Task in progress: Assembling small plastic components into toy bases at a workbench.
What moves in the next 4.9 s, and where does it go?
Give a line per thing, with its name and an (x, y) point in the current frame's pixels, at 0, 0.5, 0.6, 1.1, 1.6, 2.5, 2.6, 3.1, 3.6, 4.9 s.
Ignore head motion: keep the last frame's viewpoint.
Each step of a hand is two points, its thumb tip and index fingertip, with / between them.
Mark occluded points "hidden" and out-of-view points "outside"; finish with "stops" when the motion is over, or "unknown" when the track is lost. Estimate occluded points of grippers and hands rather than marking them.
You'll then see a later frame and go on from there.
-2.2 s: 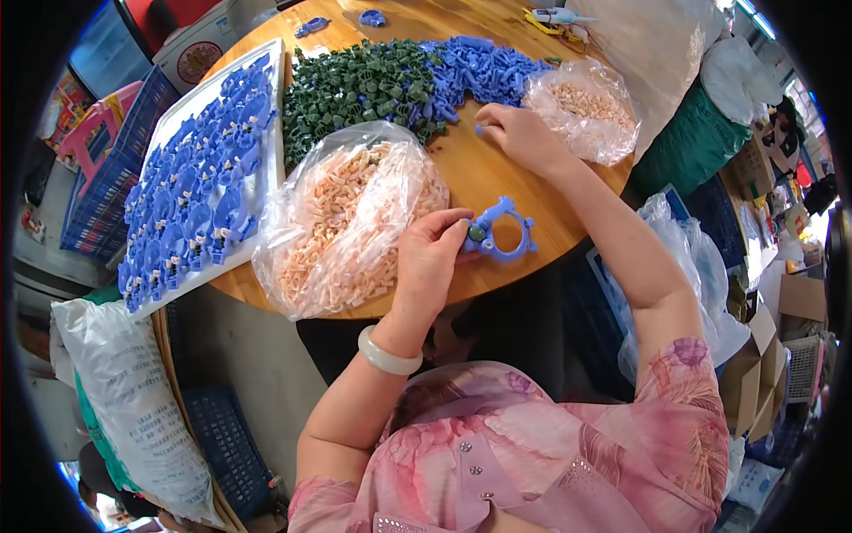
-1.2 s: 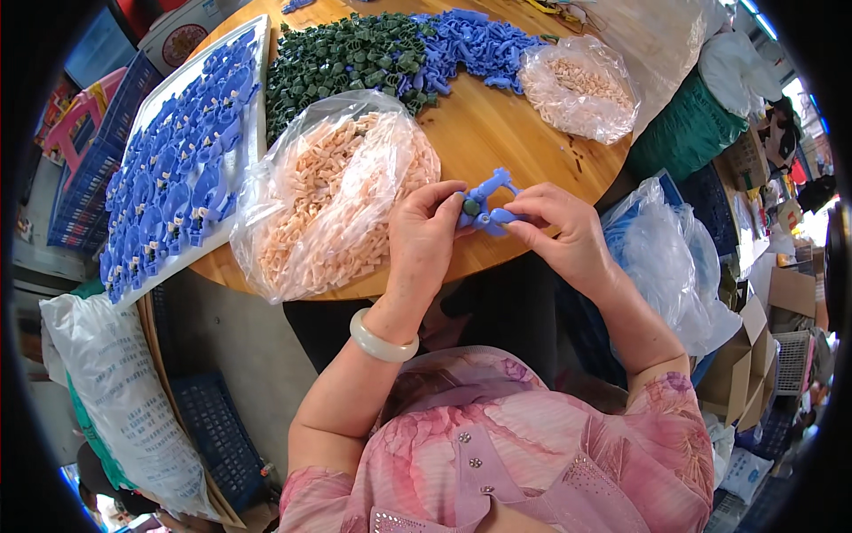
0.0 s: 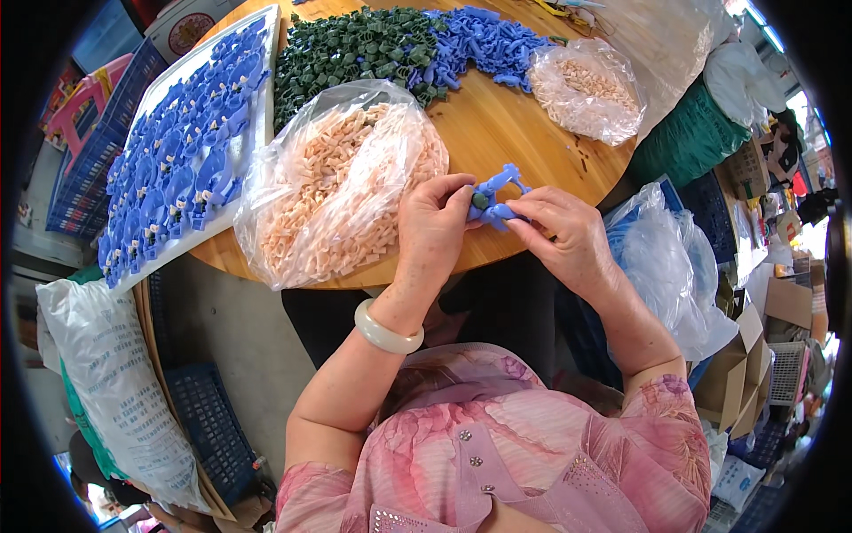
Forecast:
blue ring-shaped toy base: hidden (494, 198) (493, 199) (495, 201) (495, 199) (493, 200) (494, 199) (508, 189) (513, 157) (199, 54)
right hand: (516, 225)/(512, 208) (518, 225)/(514, 209) (516, 225)/(512, 209) (514, 228)/(510, 216) (515, 224)/(512, 214) (510, 226)/(512, 218) (510, 227)/(512, 217) (532, 206)/(530, 170) (539, 174)/(547, 149) (506, 203)/(501, 194)

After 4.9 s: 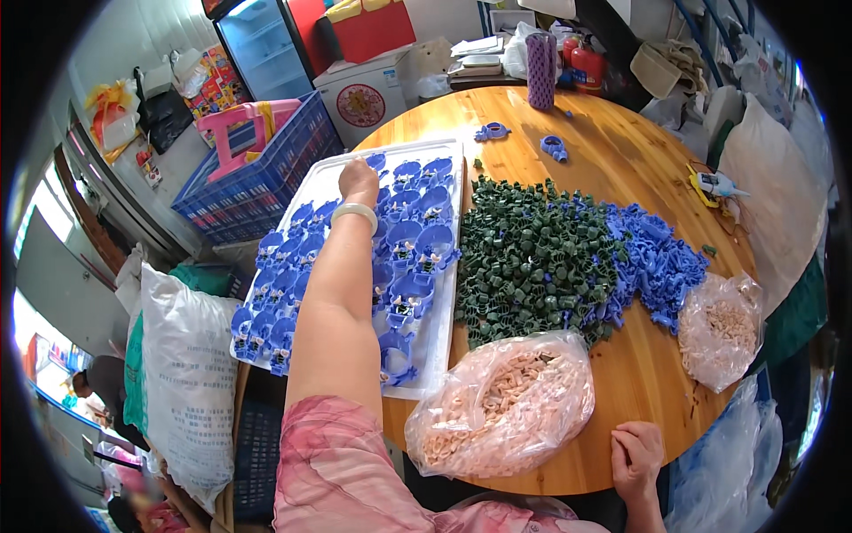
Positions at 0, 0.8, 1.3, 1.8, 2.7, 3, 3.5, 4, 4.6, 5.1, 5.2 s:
blue ring-shaped toy base: hidden hidden hidden (671, 288) (620, 425) (594, 431) (590, 436) stops
small dark green plastic piece: hidden hidden hidden hidden hidden hidden (615, 348) (626, 384) (625, 387) (597, 460) (595, 461)
left hand: (370, 170)/(364, 170) (406, 140)/(404, 135) (641, 219)/(644, 204) (660, 274)/(655, 269) (607, 429)/(620, 409) (581, 439)/(593, 412) (574, 446)/(592, 413) (569, 447)/(588, 417) (573, 447)/(589, 417) (577, 457)/(586, 412) (576, 460)/(586, 414)
right hand: (619, 441)/(619, 437) (611, 441)/(614, 433) (612, 445)/(616, 438) (618, 437)/(624, 423) (623, 460)/(627, 451) (636, 411)/(636, 391) (615, 352)/(614, 342) (633, 378)/(631, 364) (630, 396)/(633, 391) (597, 471)/(605, 468) (596, 473)/(604, 469)

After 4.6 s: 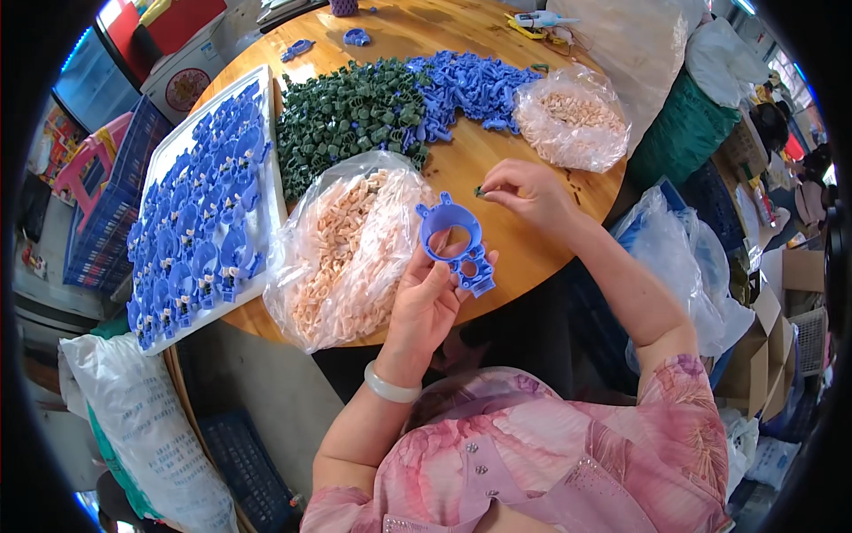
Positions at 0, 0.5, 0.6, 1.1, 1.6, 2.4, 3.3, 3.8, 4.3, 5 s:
blue ring-shaped toy base: (455, 244) (451, 241) (450, 242) (452, 244) (467, 254) (443, 300) (439, 278) (457, 292) (446, 286) (447, 290)
small dark green plastic piece: (479, 192) (473, 261) (472, 263) (472, 272) (479, 282) (455, 329) (456, 303) (476, 332) (467, 308) hidden
small peach plastic piece: hidden hidden hidden hidden hidden hidden (453, 241) (454, 279) (454, 315) (456, 315)
left hand: (441, 259)/(447, 227) (450, 268)/(442, 224) (450, 270)/(442, 225) (454, 272)/(447, 227) (458, 278)/(466, 230) (432, 331)/(445, 273) (428, 304)/(438, 252) (450, 322)/(459, 266) (449, 321)/(441, 260) (461, 330)/(432, 265)
right hand: (490, 199)/(490, 193) (483, 275)/(486, 265) (484, 278)/(486, 268) (484, 288)/(482, 274) (492, 199)/(484, 196) (367, 204)/(364, 198) (472, 232)/(466, 227) (495, 327)/(481, 323) (481, 318)/(476, 301) (475, 316)/(477, 311)

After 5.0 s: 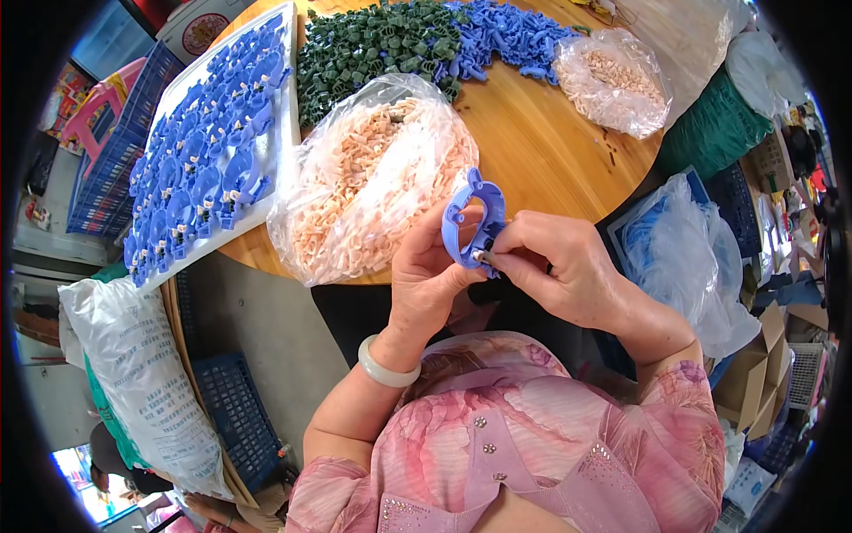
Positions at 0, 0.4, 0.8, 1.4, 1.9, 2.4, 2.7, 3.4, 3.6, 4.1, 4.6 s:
blue ring-shaped toy base: (474, 227) (470, 225) (475, 216) (533, 181) (522, 179) (522, 180) (521, 178) (516, 173) stops
small dark green plastic piece: hidden hidden hidden (545, 212) (532, 210) (531, 211) (530, 209) (525, 204) stops
small peach plastic piece: (481, 256) (476, 256) (482, 245) (535, 205) (520, 202) (518, 202) (518, 202) (513, 195) stops
small peach plastic piece: hidden hidden hidden hidden hidden hidden (606, 64) (561, 164) (558, 164) (550, 163) (547, 178)
left hand: (485, 273)/(459, 198) (483, 274)/(458, 198) (483, 255)/(468, 194) (529, 203)/(529, 170) (514, 196)/(521, 167) (512, 197)/(520, 167) (510, 195)/(521, 166) (503, 188)/(514, 160) (501, 191)/(513, 162) stops
right hand: (502, 260)/(505, 254) (493, 262)/(499, 256) (503, 248)/(502, 239) (616, 81)/(613, 78) (583, 71)/(578, 62) (603, 72)/(594, 67) (609, 68)/(604, 71) (562, 155)/(559, 151) (546, 161)/(545, 154) (559, 174)/(555, 163) (559, 182)/(549, 169)

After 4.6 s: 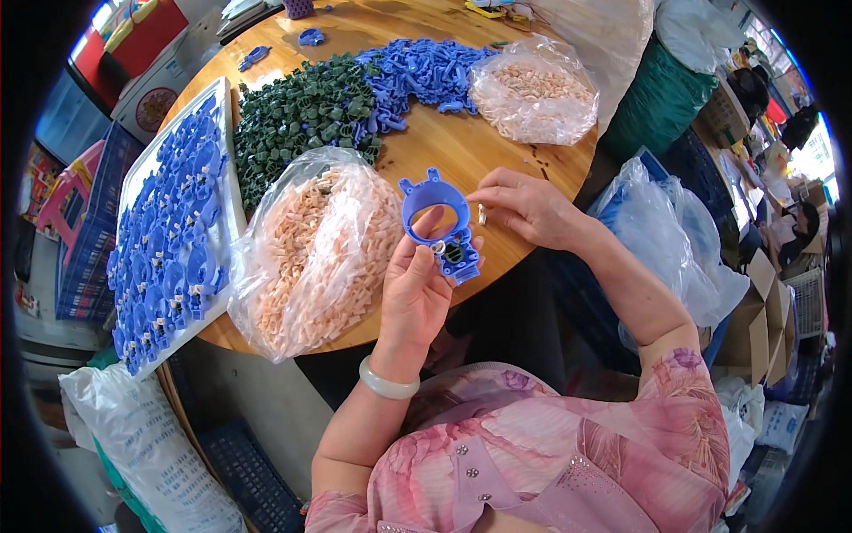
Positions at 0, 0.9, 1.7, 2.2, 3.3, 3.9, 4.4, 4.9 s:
blue ring-shaped toy base: (439, 224) (440, 225) (443, 231) (445, 238) (452, 241) (480, 257) (485, 241) (468, 243)
small dark green plastic piece: (454, 252) (455, 253) (471, 253) (471, 250) hidden (483, 288) (471, 272) (460, 259)
small peach plastic piece: (439, 248) (440, 248) (457, 256) (464, 260) (469, 264) (468, 275) hidden hidden
small peach plastic piece: (481, 213) (499, 217) (482, 232) (468, 234) (474, 242) (496, 274) hidden hidden
left hand: (421, 245)/(438, 209) (423, 245)/(439, 211) (447, 262)/(435, 212) (463, 272)/(439, 214) (470, 276)/(444, 218) (451, 272)/(490, 241) (481, 310)/(502, 273) (441, 261)/(448, 228)
right hand: (493, 213)/(480, 204) (511, 212)/(496, 205) (495, 232)/(497, 226) (478, 240)/(487, 234) (490, 248)/(485, 240) (471, 215)/(460, 206) (483, 206)/(480, 204) (486, 229)/(478, 228)

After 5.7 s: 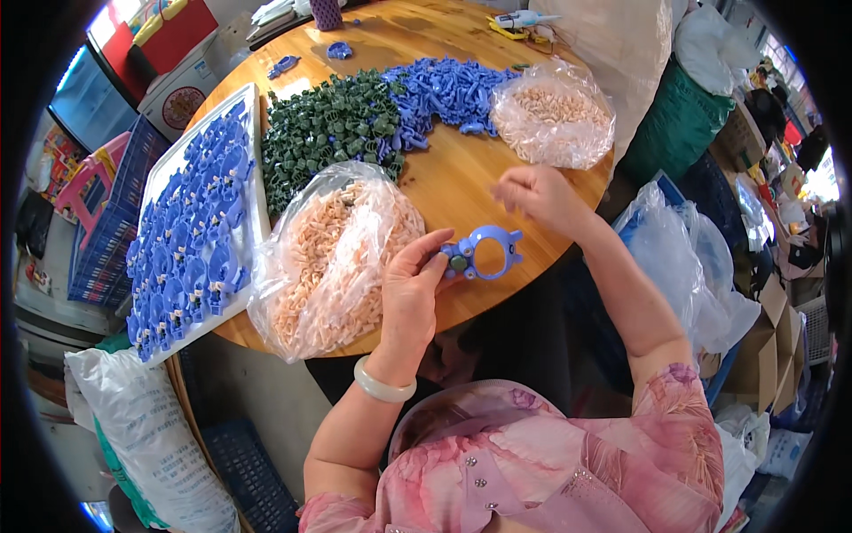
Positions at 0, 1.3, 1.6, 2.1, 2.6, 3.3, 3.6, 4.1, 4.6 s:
blue ring-shaped toy base: (481, 253) (462, 284) (474, 289) (471, 296) (467, 300) (477, 305) stops
small dark green plastic piece: (459, 263) (435, 295) (445, 297) (450, 300) (452, 304) (457, 303) stops
small blue plastic limb piece: hidden (488, 204) (496, 209) (471, 289) (471, 289) stops
left hand: (443, 253)/(448, 232) (415, 286)/(425, 267) (424, 287)/(436, 269) (435, 292)/(439, 269) (440, 297)/(442, 273) (442, 293)/(449, 272) (440, 286)/(448, 269) stops
right hand: (492, 197)/(502, 207) (495, 209)/(493, 202) (501, 215)/(497, 207) (487, 284)/(472, 280) (487, 285)/(473, 282) (486, 280)/(479, 277) (482, 288)/(470, 273) stops

